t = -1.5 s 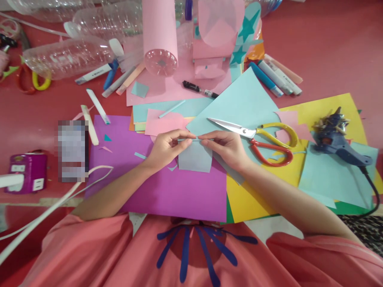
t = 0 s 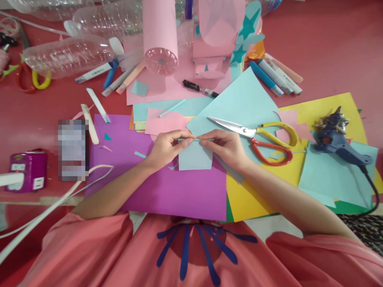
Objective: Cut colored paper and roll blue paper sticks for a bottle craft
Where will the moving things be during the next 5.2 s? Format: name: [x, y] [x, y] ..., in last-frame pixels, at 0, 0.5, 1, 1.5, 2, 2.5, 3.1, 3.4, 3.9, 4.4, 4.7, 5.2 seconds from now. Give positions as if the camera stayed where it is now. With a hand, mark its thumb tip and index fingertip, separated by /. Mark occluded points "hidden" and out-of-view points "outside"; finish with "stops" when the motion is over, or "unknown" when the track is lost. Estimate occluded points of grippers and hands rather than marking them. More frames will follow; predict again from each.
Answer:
light blue paper piece for a rolled stick: [196, 154] [195, 152] [197, 150] [197, 148] [197, 148] [197, 146] [198, 144] [197, 143] [197, 141] [199, 138] [195, 139] [192, 141]
left hand: [195, 139]/[196, 141] [193, 140]/[196, 140] [193, 138]/[196, 138] [193, 141]/[190, 127] [192, 139]/[190, 126] [192, 140]/[192, 128] [193, 137]/[197, 136] [195, 139]/[197, 136] [192, 138]/[196, 136] [193, 137]/[193, 136] [192, 138]/[190, 131] [203, 159]/[197, 125]
right hand: [199, 143]/[194, 142] [200, 140]/[197, 143] [201, 140]/[198, 140] [200, 139]/[200, 143] [200, 140]/[199, 140] [200, 137]/[201, 143] [201, 137]/[201, 140] [202, 139]/[200, 140] [203, 138]/[204, 137] [204, 138]/[206, 135] [202, 142]/[206, 142] [197, 151]/[195, 147]

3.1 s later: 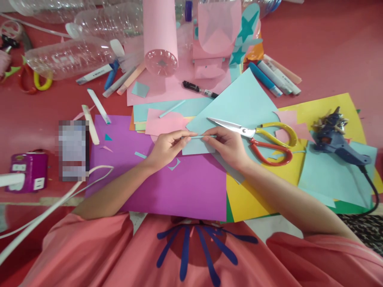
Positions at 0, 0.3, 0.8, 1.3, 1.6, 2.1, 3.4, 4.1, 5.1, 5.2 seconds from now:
light blue paper piece for a rolled stick: [197, 144] [197, 143] [197, 141] [198, 139] [195, 139] [192, 141] [198, 151] [198, 151] [207, 136] [201, 139]
left hand: [193, 137]/[197, 137] [195, 139]/[197, 136] [192, 139]/[196, 136] [193, 138]/[193, 137] [192, 138]/[190, 131] [203, 159]/[196, 125] [202, 165]/[203, 129] [202, 167]/[203, 129] [197, 149]/[196, 150] [191, 140]/[188, 144]
right hand: [201, 137]/[201, 140] [201, 139]/[200, 140] [203, 138]/[204, 138] [203, 138]/[206, 136] [202, 142]/[206, 142] [197, 151]/[195, 148] [194, 154]/[201, 154] [195, 156]/[201, 156] [204, 139]/[208, 138] [199, 145]/[205, 144]

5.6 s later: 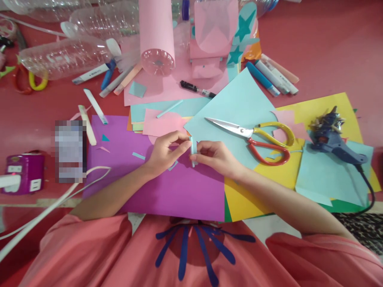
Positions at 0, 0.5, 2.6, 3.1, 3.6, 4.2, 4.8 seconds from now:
light blue paper piece for a rolled stick: [194, 151] [199, 143] [191, 138] [191, 138] [191, 140] [194, 144] [196, 146]
dark blue hot glue gun: [334, 143] [334, 143] [268, 163] [256, 163] [245, 163] [248, 151] [251, 141]
left hand: [191, 143]/[189, 144] [197, 164]/[198, 125] [194, 168]/[190, 130] [194, 169]/[190, 130] [194, 171]/[192, 132] [195, 173]/[194, 137] [195, 176]/[197, 138]
right hand: [186, 159]/[198, 161] [191, 151]/[201, 153] [247, 171]/[246, 166] unknown

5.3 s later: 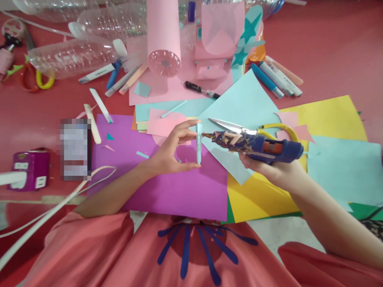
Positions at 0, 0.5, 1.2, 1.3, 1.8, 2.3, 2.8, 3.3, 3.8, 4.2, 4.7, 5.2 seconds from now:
dark blue hot glue gun: [256, 146] [250, 154] [245, 162] [252, 164] [334, 148] [326, 153] stops
left hand: [199, 174]/[199, 136] [198, 172]/[196, 134] [197, 170]/[192, 130] [195, 172]/[190, 131] [197, 171]/[193, 132] [199, 170]/[196, 134] [200, 169]/[201, 134] [197, 155]/[191, 119] [197, 145]/[190, 125] [197, 146]/[190, 132] [196, 147]/[196, 139] [196, 146]/[196, 146]
right hand: [239, 158]/[243, 161] [235, 168]/[241, 171] [238, 175]/[239, 175] [244, 174]/[243, 173] [311, 156]/[338, 152] [243, 149]/[237, 147] [194, 150]/[201, 154] [193, 151]/[204, 156] [198, 148]/[200, 152] [198, 145]/[200, 142] [198, 144]/[202, 144] [198, 144]/[202, 147]

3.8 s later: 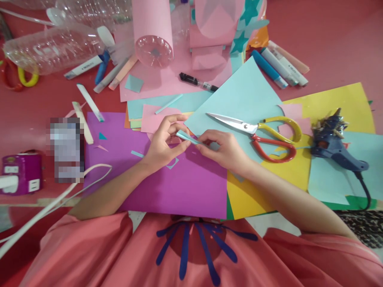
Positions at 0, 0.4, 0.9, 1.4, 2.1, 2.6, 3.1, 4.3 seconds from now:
light blue paper piece for a rolled stick: [191, 139] [195, 139] [196, 139] [195, 140] [196, 141] [197, 141] [199, 137] [197, 142]
left hand: [194, 143]/[186, 122] [193, 144]/[186, 129] [193, 145]/[193, 137] [193, 144]/[193, 144] [196, 144]/[191, 144] [195, 142]/[188, 142] [192, 139]/[185, 139] [194, 146]/[195, 143]
right hand: [195, 146]/[198, 150] [194, 144]/[197, 140] [195, 143]/[199, 142] [194, 142]/[200, 145] [194, 144]/[193, 144] [196, 143]/[195, 145] [199, 140]/[198, 142] [195, 143]/[194, 145]

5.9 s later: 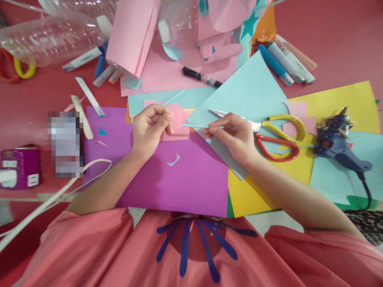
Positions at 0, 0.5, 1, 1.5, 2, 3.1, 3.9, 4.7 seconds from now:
light blue paper piece for a rolled stick: [201, 126] [201, 126] [196, 135] [197, 131] [198, 129] [192, 141] [191, 137] hidden
pink paper piece with a rounded end: [176, 119] [176, 119] [176, 119] [176, 119] [176, 119] [171, 126] [167, 106] [191, 124]
left hand: [173, 110]/[168, 121] [165, 111]/[168, 129] [192, 138]/[199, 134] [192, 133]/[189, 136] [189, 129]/[188, 132] [169, 120]/[157, 112] [159, 101]/[155, 105] [197, 135]/[190, 132]
right hand: [207, 128]/[211, 129] [208, 128]/[212, 130] [203, 136]/[203, 136] [203, 133]/[213, 133] [205, 130]/[214, 132] [201, 137]/[198, 140] [199, 137]/[192, 139] [207, 127]/[210, 137]

